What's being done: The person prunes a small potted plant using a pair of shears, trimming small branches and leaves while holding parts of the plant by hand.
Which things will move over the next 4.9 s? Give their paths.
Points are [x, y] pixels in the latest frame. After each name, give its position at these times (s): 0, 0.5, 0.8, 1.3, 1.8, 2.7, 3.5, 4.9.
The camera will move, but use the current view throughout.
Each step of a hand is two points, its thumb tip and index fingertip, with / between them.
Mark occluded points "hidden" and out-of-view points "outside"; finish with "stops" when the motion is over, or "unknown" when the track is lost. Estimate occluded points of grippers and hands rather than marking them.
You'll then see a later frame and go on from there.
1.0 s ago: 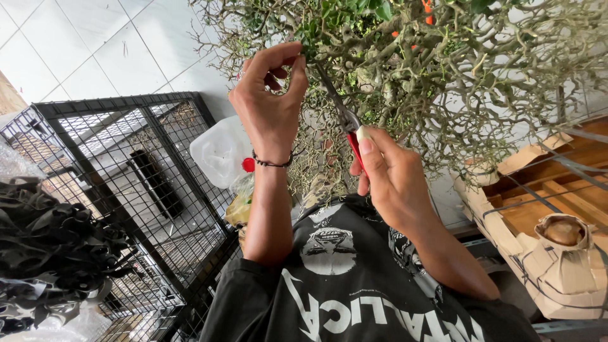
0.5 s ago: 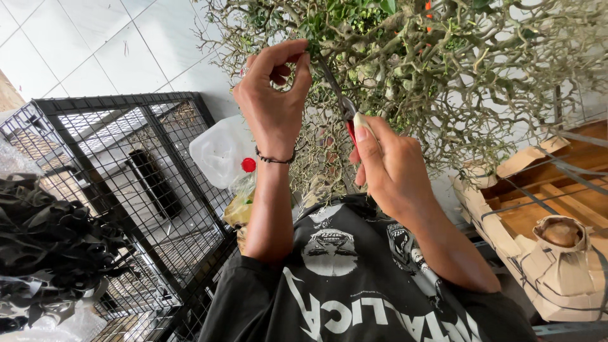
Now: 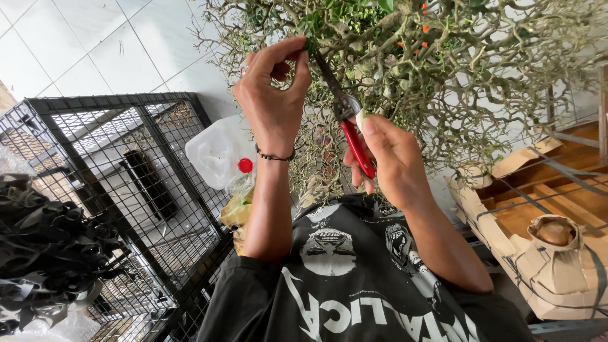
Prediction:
pruning shears with red and white handles: [347, 107] [338, 104] [343, 111] [334, 110] [331, 108] [333, 165] [334, 103] [329, 118]
left hand: [306, 63]/[302, 46] [304, 67]/[304, 54] [302, 71]/[302, 63] [301, 76]/[301, 68] [301, 77]/[299, 69] [306, 71]/[299, 53] [277, 64]/[256, 28] [291, 69]/[279, 24]
right hand: [367, 132]/[348, 142] [358, 129]/[340, 138] [358, 140]/[342, 144] [348, 136]/[336, 144] [344, 136]/[334, 147] [343, 198]/[346, 169] [335, 139]/[350, 100] [335, 148]/[343, 119]

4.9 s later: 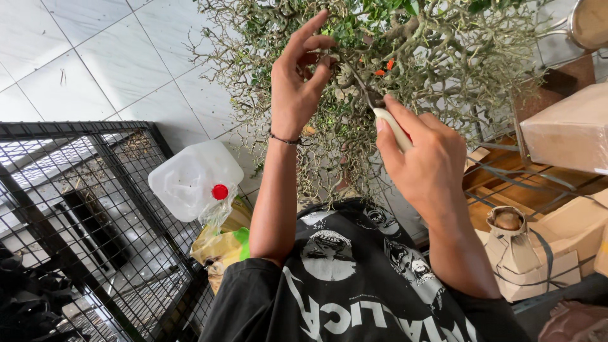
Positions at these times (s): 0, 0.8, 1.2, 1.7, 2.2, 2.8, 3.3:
right hand: [384, 127]/[387, 101] [374, 126]/[384, 100] [391, 118]/[376, 133] [392, 115]/[378, 130] [389, 121]/[377, 128] [385, 138]/[403, 107] [383, 122]/[401, 89]

